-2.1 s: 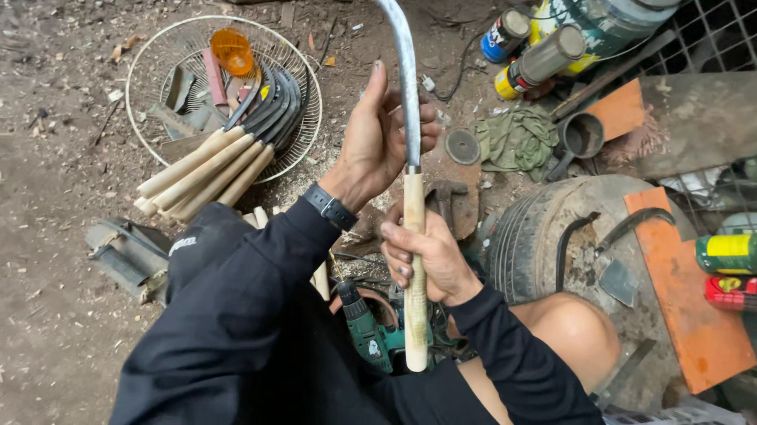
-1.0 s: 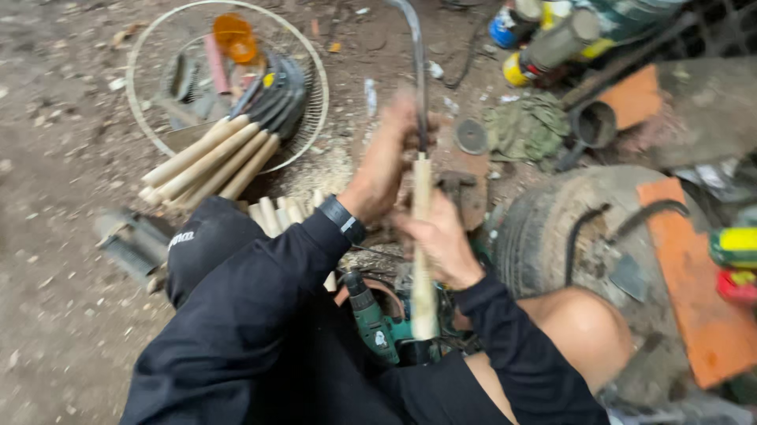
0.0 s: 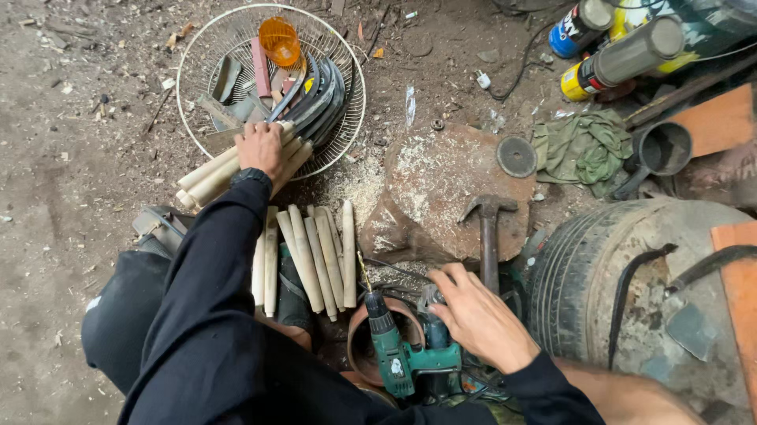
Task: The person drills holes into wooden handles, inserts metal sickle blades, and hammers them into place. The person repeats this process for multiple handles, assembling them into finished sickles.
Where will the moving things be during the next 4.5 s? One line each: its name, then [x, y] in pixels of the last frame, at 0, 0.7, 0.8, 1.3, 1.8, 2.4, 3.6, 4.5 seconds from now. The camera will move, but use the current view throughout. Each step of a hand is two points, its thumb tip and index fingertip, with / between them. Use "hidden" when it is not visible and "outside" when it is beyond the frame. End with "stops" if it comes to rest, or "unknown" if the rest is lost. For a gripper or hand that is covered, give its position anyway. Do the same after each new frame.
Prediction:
sickle with wooden handle: [263, 128] [281, 117] [273, 107] stops
pale wooden handle: hidden hidden hidden hidden hidden [328, 236] [329, 227] [367, 208]
green electric drill: [389, 352] [389, 352] [389, 352] [389, 352] [389, 352] [389, 352] [433, 297] [455, 313]
left hand: [283, 141]/[276, 131] [315, 143]/[305, 130] [352, 166]/[354, 147] [410, 291]/[420, 287] [368, 259]/[368, 259] [344, 247]/[344, 230] [346, 246]/[344, 241] [360, 177]/[360, 161]
right hand: [433, 309]/[433, 271] [450, 316]/[456, 292] [457, 324]/[462, 299] [476, 342]/[486, 322] [554, 326]/[562, 313] [430, 356]/[408, 310] [425, 313]/[434, 274] [390, 333]/[386, 321]

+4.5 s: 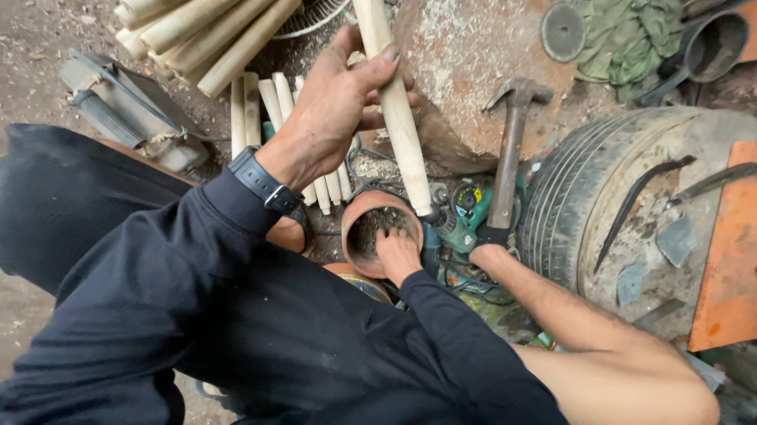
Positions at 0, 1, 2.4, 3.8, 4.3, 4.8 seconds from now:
pale wooden handle: [394, 100] [427, 32] [437, 34] [516, 63] [509, 81] [512, 72]
claw hammer: [510, 153] [510, 153] [510, 153] [542, 119] [604, 75] [594, 74]
small metal ferrule ring: hidden hidden [539, 154] [545, 42] hidden hidden
left hand: [392, 54]/[388, 34] [444, 27]/outside [448, 19]/outside [562, 74]/[545, 74] [550, 102]/[538, 99] [530, 101]/[550, 86]
right hand: [388, 247]/[384, 235] [406, 248]/[412, 236] [539, 158]/[546, 141] [520, 155]/[542, 139] [602, 126]/[670, 85] [585, 130]/[646, 98]

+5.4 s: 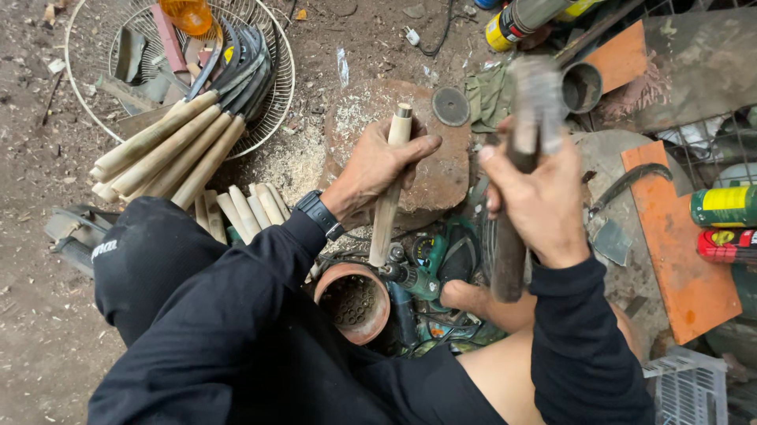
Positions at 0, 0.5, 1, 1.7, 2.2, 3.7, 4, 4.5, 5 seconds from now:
pale wooden handle: [389, 187] [405, 149] [396, 144] [387, 176] [376, 158] [367, 115] [345, 112] [336, 120] [309, 99]
green electric drill: [420, 276] [420, 276] [420, 276] [420, 276] [420, 276] [420, 267] [391, 279] [389, 234] [371, 204]
claw hammer: [523, 171] [482, 140] [456, 139] [461, 204] [439, 209] [417, 193] stops
small metal ferrule ring: [403, 111] [419, 139] [410, 132] [391, 85] [350, 64] [374, 222] [366, 218] [357, 204] [348, 147]
left hand: [435, 141]/[420, 146] [439, 155]/[431, 157] [422, 151]/[421, 145] [422, 129]/[416, 120] [358, 82]/[377, 97] [386, 160]/[381, 120] [367, 128]/[364, 121] [356, 104]/[363, 122] [322, 81]/[328, 85]
right hand: [483, 156]/[503, 132] [461, 156]/[489, 132] [446, 161]/[460, 129] [434, 189]/[443, 173] [421, 189]/[432, 167] [395, 284]/[403, 255] [380, 258]/[386, 218] [395, 173]/[369, 196] [370, 264]/[394, 187]

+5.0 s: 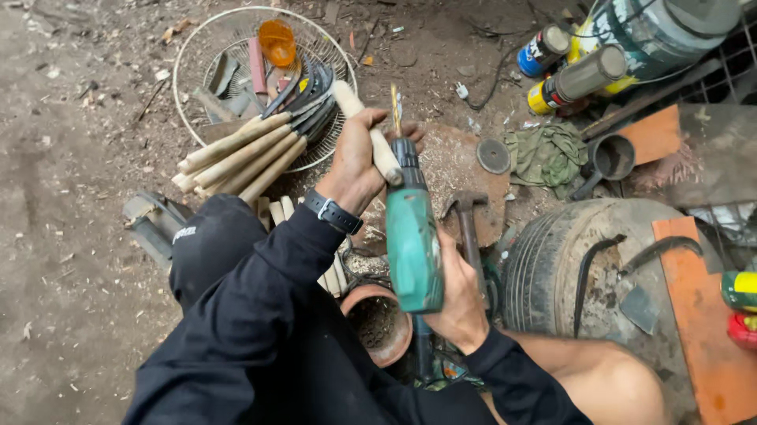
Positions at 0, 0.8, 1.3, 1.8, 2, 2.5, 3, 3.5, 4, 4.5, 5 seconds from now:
pale wooden handle: [367, 132] [285, 77] [300, 86] [300, 90] [302, 92] [308, 91] [308, 90] [314, 97] [322, 99] [326, 96] [329, 100]
green electric drill: [412, 230] [435, 275] [413, 279] [417, 271] [409, 273] [412, 268] [421, 266] [420, 269] [448, 264] [441, 266] [443, 271]
small metal ferrule ring: [394, 178] [321, 111] [316, 126] [318, 126] [317, 128] [323, 125] [329, 123] [333, 132] [340, 138] [347, 127] [344, 136]
left hand: [380, 119]/[385, 122] [286, 50]/[286, 58] [295, 52]/[295, 64] [292, 53]/[297, 68] [294, 54]/[300, 68] [305, 56]/[305, 69] [302, 51]/[303, 66] [303, 59]/[306, 73] [319, 59]/[318, 73] stops
right hand: [402, 287]/[435, 218] [429, 308]/[445, 255] [420, 308]/[431, 253] [422, 302]/[429, 252] [419, 299]/[421, 246] [420, 297]/[426, 244] [428, 294]/[434, 248] [428, 307]/[433, 253] [444, 310]/[450, 264] [432, 309]/[441, 265] [452, 309]/[455, 271]

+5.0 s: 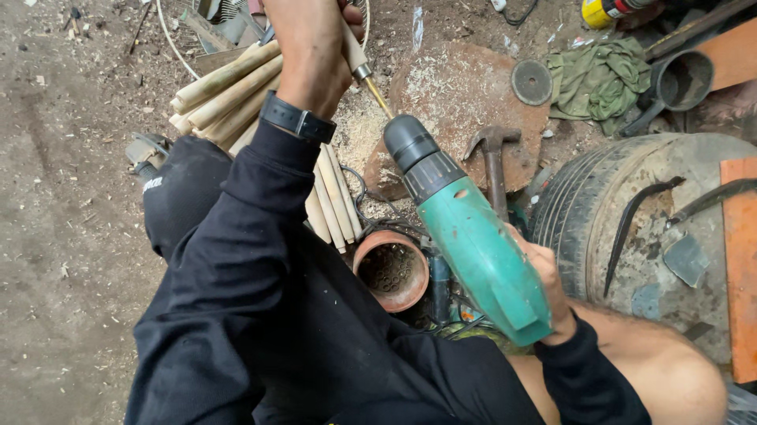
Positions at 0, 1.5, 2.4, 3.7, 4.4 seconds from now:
green electric drill: [471, 234] [492, 225] [492, 226] [501, 227] [476, 242]
right hand: [477, 275]/[484, 235] [471, 276]/[473, 249] [466, 280]/[468, 258] [471, 281]/[470, 264] [450, 286]/[454, 261]

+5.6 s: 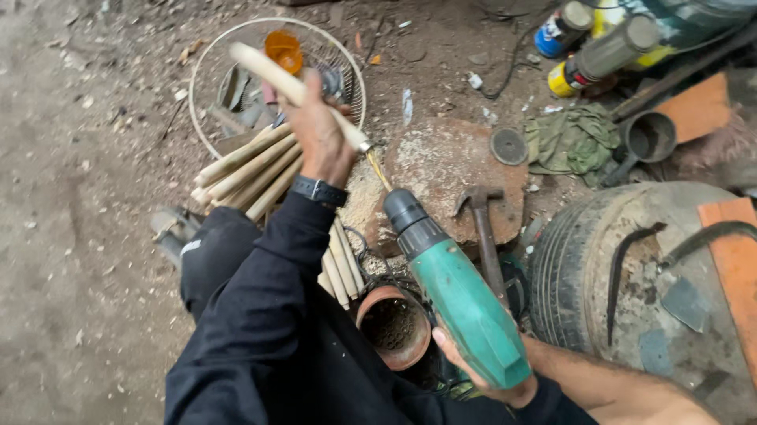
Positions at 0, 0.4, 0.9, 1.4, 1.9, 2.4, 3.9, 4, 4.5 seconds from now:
pale wooden handle: [302, 97] [427, 115] [403, 160] [405, 160] [318, 91] [314, 79] [320, 96] [321, 96] [330, 103]
green electric drill: [459, 292] [474, 218] [437, 212] [436, 206] [484, 204] [469, 295] [454, 285] [452, 286] [477, 277]
small metal ferrule ring: [364, 146] [386, 167] [412, 190] [419, 189] [347, 133] [347, 130] [359, 141] [358, 140] [358, 146]
left hand: [305, 68]/[294, 74] [432, 136]/[434, 114] [406, 138]/[395, 139] [406, 141]/[396, 144] [316, 74]/[324, 77] [309, 48]/[314, 60] [316, 56]/[306, 65] [314, 55]/[304, 64] [325, 58]/[310, 59]
right hand: [453, 342]/[440, 327] [462, 267]/[485, 223] [446, 256]/[463, 211] [448, 254]/[463, 208] [464, 254]/[471, 227] [456, 327]/[461, 286] [428, 328]/[429, 304] [427, 329]/[427, 307] [447, 327]/[449, 306]

